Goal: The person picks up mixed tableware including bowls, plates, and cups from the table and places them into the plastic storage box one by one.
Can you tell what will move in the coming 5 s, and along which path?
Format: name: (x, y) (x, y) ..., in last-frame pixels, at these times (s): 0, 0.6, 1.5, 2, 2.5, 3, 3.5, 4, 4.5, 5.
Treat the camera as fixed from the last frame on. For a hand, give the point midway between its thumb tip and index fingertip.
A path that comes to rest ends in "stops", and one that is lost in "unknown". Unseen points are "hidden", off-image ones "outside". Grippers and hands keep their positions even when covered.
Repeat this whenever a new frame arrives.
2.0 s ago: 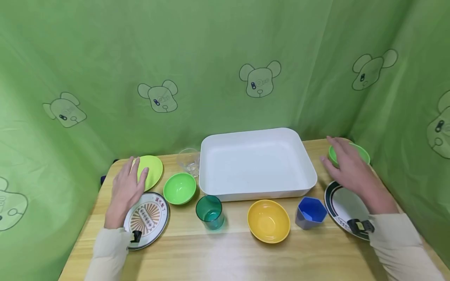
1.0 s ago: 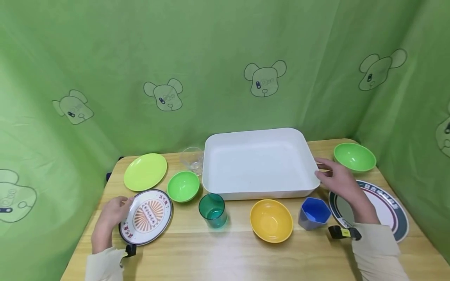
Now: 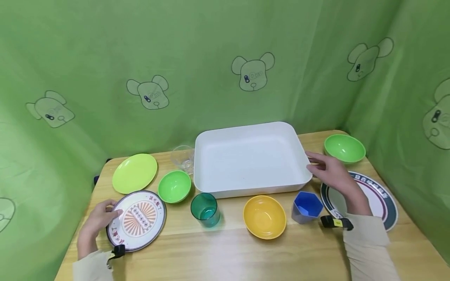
white plate with orange sunburst pattern: (136, 221) (132, 212) (145, 179) (172, 165) (189, 160) (197, 157) (205, 156) (212, 155) (220, 156) (230, 160)
left hand: (133, 208) (127, 202) (136, 174) (159, 158) (177, 153) (185, 152) (191, 151) (198, 151) (205, 151) (213, 152)
right hand: (315, 159) (315, 159) (315, 159) (315, 158) (315, 157) (315, 158) (314, 158) (315, 154) (287, 144) (267, 149)

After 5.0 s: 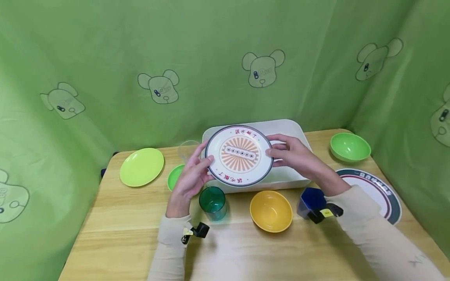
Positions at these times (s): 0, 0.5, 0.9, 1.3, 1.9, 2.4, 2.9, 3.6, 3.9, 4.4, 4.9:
white plate with orange sunburst pattern: (240, 155) (241, 157) (245, 151) (261, 142) (272, 139) (272, 145) (271, 149) stops
left hand: (223, 147) (225, 149) (225, 149) (225, 151) (209, 150) (200, 149) (176, 149) (145, 162) (139, 167) (128, 175) (133, 178)
right hand: (275, 145) (277, 147) (279, 140) (294, 134) (305, 138) (305, 144) (303, 147) (302, 150) stops

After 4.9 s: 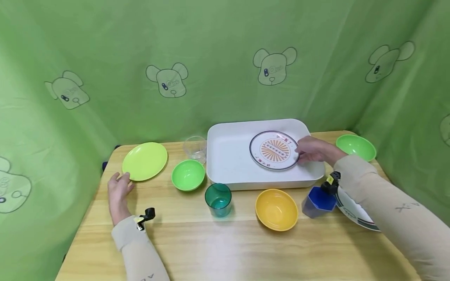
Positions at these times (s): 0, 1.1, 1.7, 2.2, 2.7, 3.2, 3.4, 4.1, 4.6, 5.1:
lime green plate: (145, 162) (148, 162) (149, 161) (151, 159) (146, 145) (155, 141) (157, 141) (155, 141) (160, 140) (164, 141)
left hand: (135, 172) (144, 175) (142, 175) (142, 173) (137, 161) (138, 157) (138, 156) (137, 157) (139, 156) (140, 156)
right hand: (306, 151) (312, 131) (337, 132) (341, 140) (330, 149) (328, 151) stops

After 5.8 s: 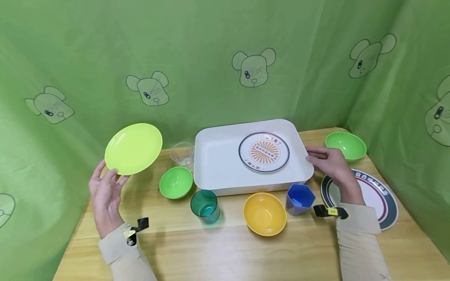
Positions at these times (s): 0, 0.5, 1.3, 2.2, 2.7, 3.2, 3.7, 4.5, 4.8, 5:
lime green plate: (134, 149) (150, 145) (186, 144) (200, 146) (212, 149) (216, 148) (216, 149) (231, 143) (251, 140) (257, 141)
left hand: (129, 163) (141, 156) (172, 150) (187, 150) (197, 150) (201, 151) (202, 151) (204, 151) (203, 153) (203, 156)
right hand: (315, 152) (315, 152) (316, 152) (315, 152) (316, 139) (269, 137) (253, 143) (269, 137) (286, 137) (292, 138)

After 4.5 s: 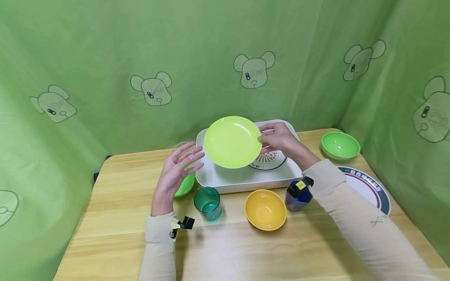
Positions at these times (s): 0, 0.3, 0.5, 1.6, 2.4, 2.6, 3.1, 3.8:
lime green plate: (233, 142) (251, 139) (257, 140) (264, 149) stops
left hand: (206, 149) (205, 152) (205, 155) (212, 167) stops
right hand: (269, 136) (285, 136) (291, 137) (296, 147) (295, 151) (298, 149) (295, 150) (326, 143)

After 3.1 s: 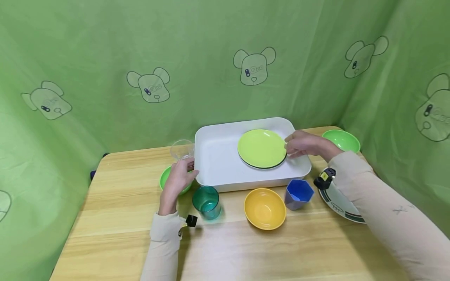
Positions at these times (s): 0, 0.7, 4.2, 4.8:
large white plate with dark teal rim: (340, 202) (340, 202) (359, 189) (359, 180)
right hand: (295, 148) (327, 142) (400, 175) (401, 165)

